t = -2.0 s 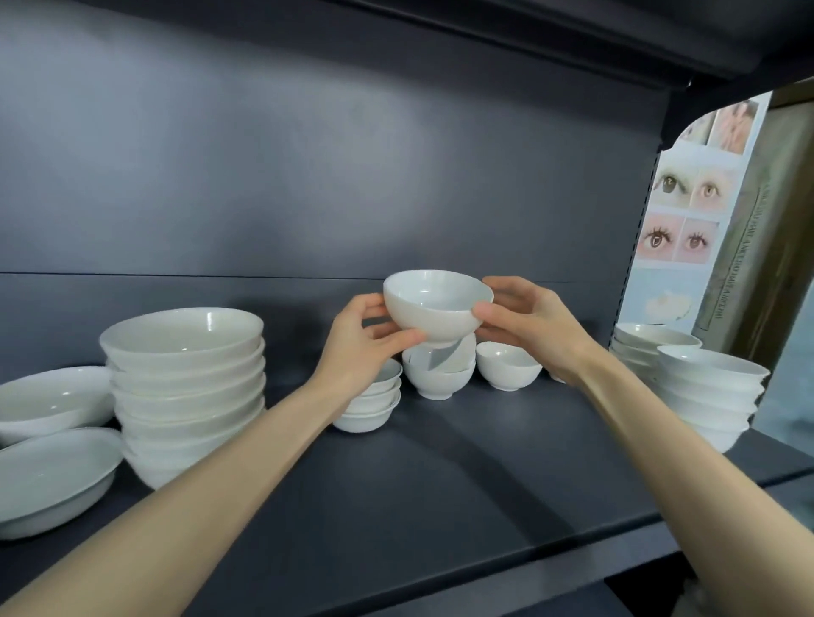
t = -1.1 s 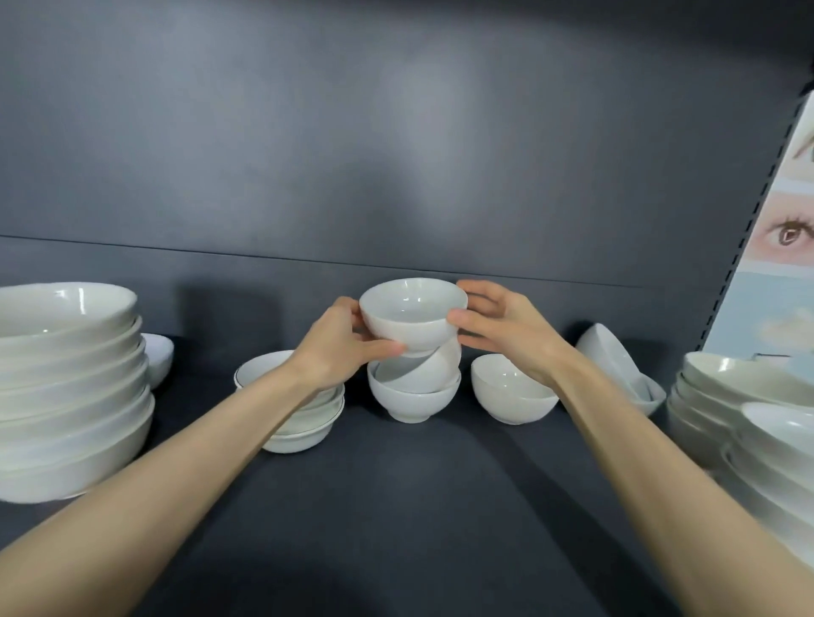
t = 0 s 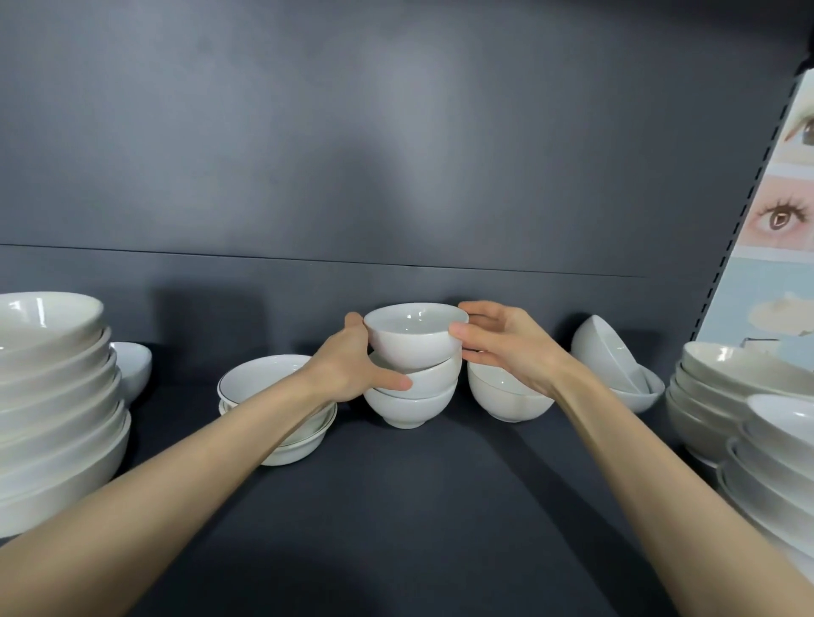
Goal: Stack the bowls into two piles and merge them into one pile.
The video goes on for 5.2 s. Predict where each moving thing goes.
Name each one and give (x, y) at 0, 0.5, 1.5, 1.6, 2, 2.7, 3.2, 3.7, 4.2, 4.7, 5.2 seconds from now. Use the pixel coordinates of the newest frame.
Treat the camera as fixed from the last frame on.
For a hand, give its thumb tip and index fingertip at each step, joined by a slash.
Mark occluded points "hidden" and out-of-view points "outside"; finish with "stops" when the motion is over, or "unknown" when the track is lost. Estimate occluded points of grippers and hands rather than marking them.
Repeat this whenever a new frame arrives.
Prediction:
white footed bowl: (418, 379) (416, 380) (410, 382) (411, 383) (409, 382) (406, 384) (407, 383) (391, 378) stops
small cream bowl: (509, 393) (509, 393) (509, 393) (509, 393) (509, 393) (509, 393) (509, 393) (509, 393) (509, 393) (515, 386) (529, 365)
left hand: (408, 383)/(370, 341) (405, 379)/(368, 335) (395, 384)/(368, 343) (397, 381)/(367, 362) (399, 371)/(381, 351) (388, 381)/(366, 351) (391, 376)/(368, 351) (390, 350)/(372, 318) (507, 383)/(490, 359) (518, 382)/(492, 387) (515, 363)/(493, 358)
right hand: (448, 326)/(452, 304) (442, 337)/(449, 314) (436, 354)/(445, 317) (436, 357)/(445, 320) (441, 365)/(447, 335) (428, 396)/(454, 328) (429, 395)/(444, 346) (452, 385)/(471, 339) (547, 426)/(570, 387) (528, 433)/(553, 392) (539, 412)/(551, 374)

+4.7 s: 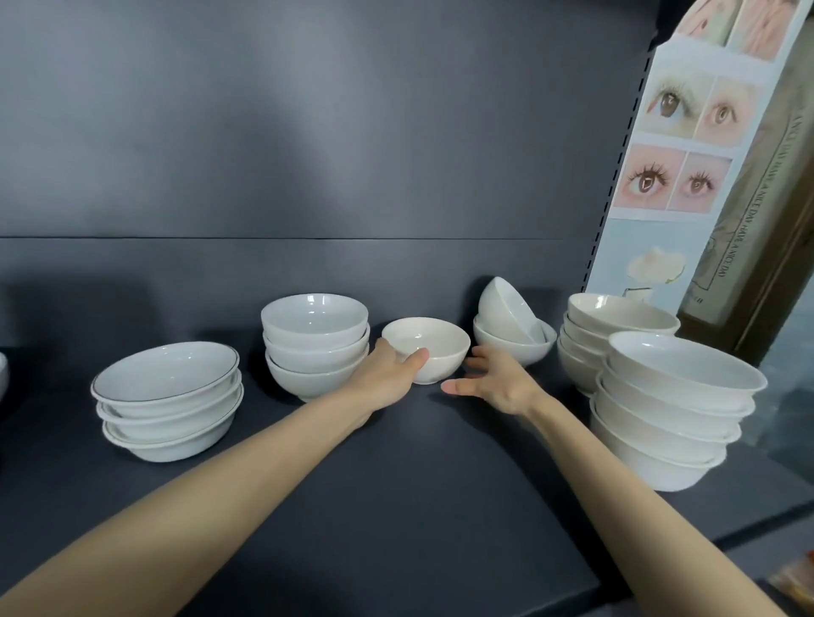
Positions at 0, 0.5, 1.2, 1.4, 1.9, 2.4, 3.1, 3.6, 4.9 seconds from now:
small cream bowl: (426, 349) (438, 327) (522, 234) (578, 231) (650, 259) (649, 288) (644, 301) (642, 304) (634, 306)
stack of flared white bowls: (672, 407) (672, 407) (672, 407) (672, 407) (672, 407) (672, 407) (672, 407) (672, 407) (655, 408)
left hand: (427, 344)/(407, 352) (423, 327)/(405, 324) (509, 224)/(474, 210) (572, 223)/(527, 210) (652, 258)/(610, 249) (674, 292)/(603, 284) (678, 316)/(594, 290) (676, 314)/(592, 306) (673, 463)/(629, 387)
right hand: (441, 390)/(464, 350) (448, 369)/(459, 334) (538, 269)/(558, 241) (599, 261)/(614, 236) (678, 283)/(673, 261) (671, 313)/(664, 291) (667, 323)/(654, 307) (667, 322)/(647, 309) (736, 408)/(694, 371)

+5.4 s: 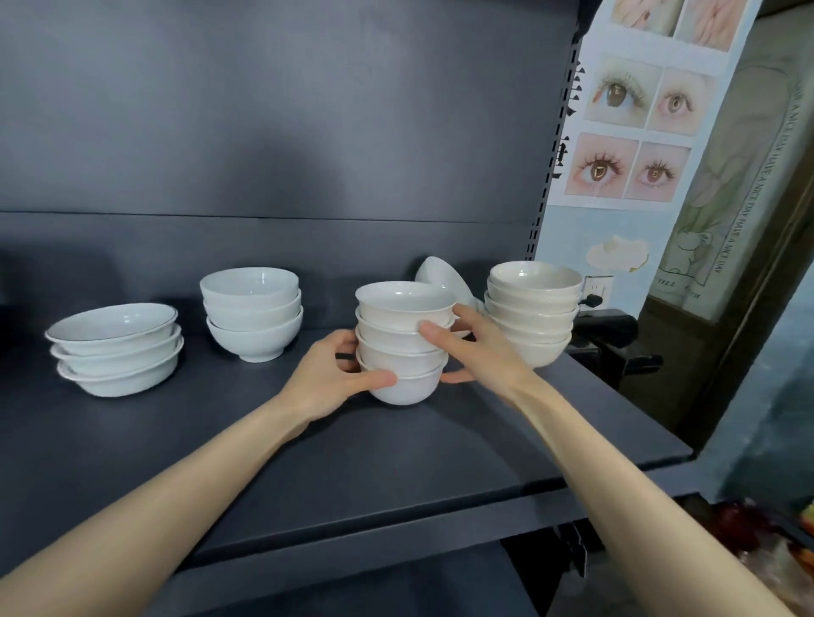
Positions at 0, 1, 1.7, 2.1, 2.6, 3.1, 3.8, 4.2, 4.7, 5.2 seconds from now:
stack of flared white bowls: (403, 341) (355, 306) stops
stack of small cream bowls: (532, 327) (532, 327) (532, 327) (526, 329) (525, 314) stops
white footed bowl: (444, 279) (444, 279) (444, 279) (444, 279) (444, 279) (444, 279) (444, 279) (444, 279) (444, 293) (447, 318)
white footed bowl: (474, 309) (474, 309) (474, 309) (474, 309) (474, 309) (474, 309) (474, 309) (474, 309) (442, 333) (447, 364)
left hand: (396, 380)/(376, 339) (345, 331)/(334, 352) (500, 362)/(470, 324) (514, 348)/(497, 331) (516, 333)/(512, 322) (493, 332)/(485, 334) (440, 348)/(405, 313) (439, 350)/(411, 305) (440, 361)/(410, 318) (454, 383)/(428, 328)
right hand: (419, 322)/(424, 305) (380, 292)/(396, 278) (551, 318)/(583, 307) (541, 322)/(558, 291) (543, 308)/(554, 279) (544, 308)/(555, 278) (508, 328)/(515, 316) (459, 318)/(462, 299) (459, 325)/(460, 331) (472, 356)/(472, 360)

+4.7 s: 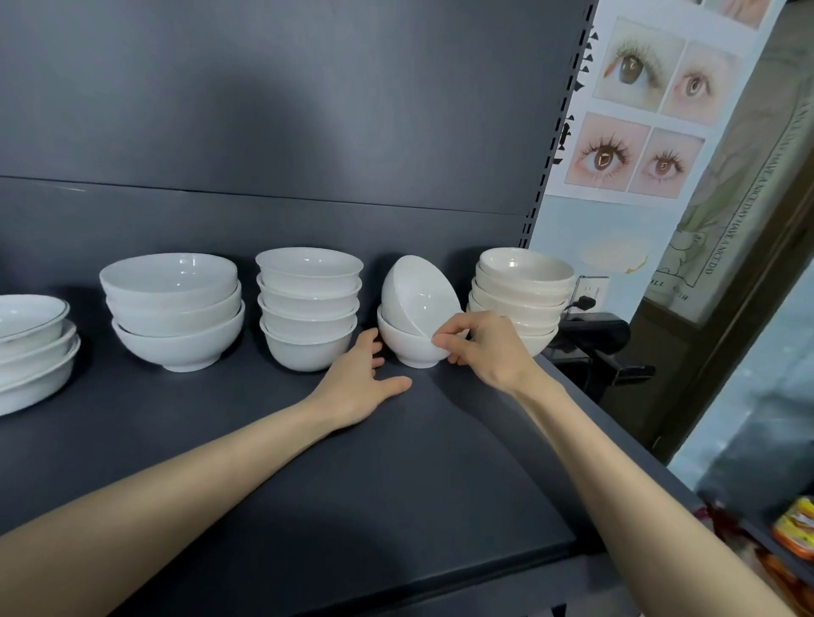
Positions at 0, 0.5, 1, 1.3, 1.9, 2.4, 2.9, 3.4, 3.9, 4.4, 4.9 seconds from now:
white footed bowl: (420, 296) (420, 329) (418, 339) (423, 346) (432, 344) (384, 341) (160, 234) (154, 204) (170, 229) (175, 236) (175, 237)
white footed bowl: (415, 346) (416, 390) (423, 394) (425, 394) (429, 393) (384, 404) (155, 300) (143, 258) (161, 274) (171, 279) (175, 281)
left hand: (411, 379)/(379, 324) (424, 416)/(398, 340) (428, 419)/(393, 349) (425, 420)/(391, 349) (423, 420)/(402, 360) (381, 442)/(346, 368) (140, 345)/(72, 258) (116, 276)/(112, 222) (124, 289)/(136, 257) (131, 292)/(139, 268) (131, 293)/(140, 265)
right hand: (436, 336)/(437, 344) (449, 381)/(447, 386) (438, 361)/(438, 372) (451, 365)/(434, 351) (439, 368)/(454, 332) (408, 373)/(413, 327) (155, 264)/(213, 219) (114, 222)/(160, 196) (127, 240)/(184, 228) (137, 245)/(189, 235) (142, 250)/(192, 241)

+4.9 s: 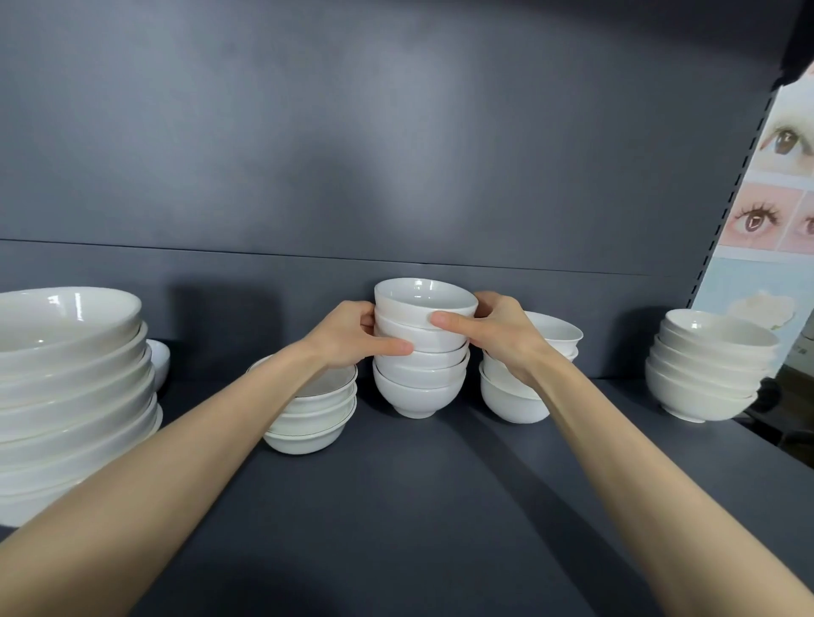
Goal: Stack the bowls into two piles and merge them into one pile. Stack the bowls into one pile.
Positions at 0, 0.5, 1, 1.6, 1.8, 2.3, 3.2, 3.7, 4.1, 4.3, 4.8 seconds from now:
stack of large cream bowls: (70, 397) (70, 397) (70, 397) (70, 397) (70, 397) (67, 399) (180, 382) (191, 368) (180, 372) (176, 364) (176, 364)
left hand: (407, 351)/(397, 325) (417, 357)/(391, 330) (372, 320)/(356, 277) outside outside outside (127, 454)/(107, 390) (150, 435)/(135, 376) (114, 429)/(115, 375) (61, 432)/(69, 380) outside
right hand: (430, 317)/(444, 307) (427, 318)/(454, 314) (438, 317)/(448, 282) (193, 416)/(214, 345) (75, 434)/(143, 334) outside/(115, 330) (157, 395)/(218, 326) (168, 379)/(231, 317) (167, 387)/(229, 327) (179, 394)/(221, 349) (0, 444)/(47, 410)

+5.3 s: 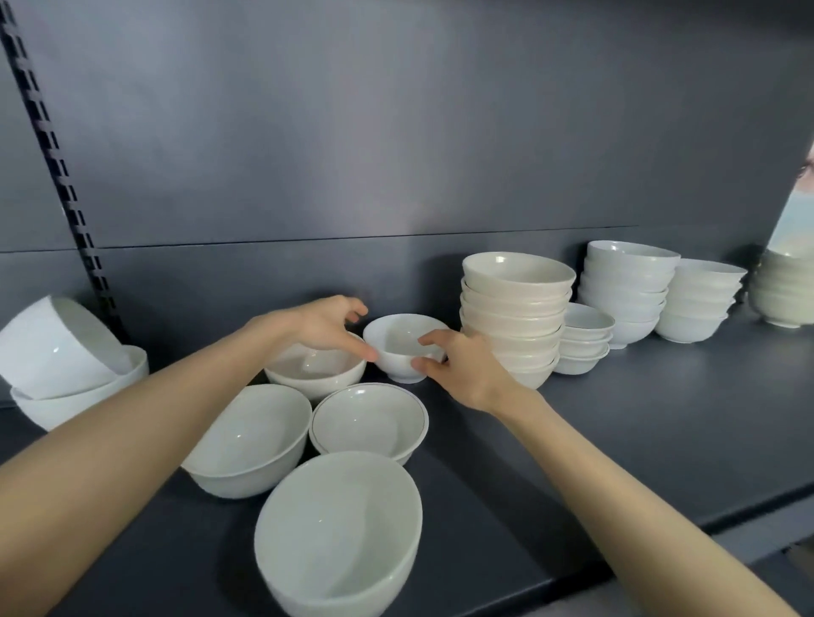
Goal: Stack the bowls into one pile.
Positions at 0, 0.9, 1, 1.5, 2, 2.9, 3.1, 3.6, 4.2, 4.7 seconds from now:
white footed bowl: (404, 346) (371, 281) (372, 259) (579, 180) outside (673, 227) (665, 233) (657, 240) (659, 240) (682, 240)
left hand: (384, 363)/(364, 314) (355, 297)/(365, 258) (360, 273)/(362, 231) (583, 209)/(553, 146) outside/(732, 179) (673, 256)/(641, 216) (683, 265)/(655, 223) (664, 268)/(626, 238) (664, 271)/(625, 245) (661, 255)/(621, 227)
right hand: (414, 353)/(420, 333) (402, 291)/(399, 293) (409, 272)/(405, 268) (641, 185)/(642, 142) outside (699, 227)/(693, 218) (692, 233)/(673, 224) (682, 240)/(664, 238) (685, 241)/(663, 237) (700, 221)/(678, 193)

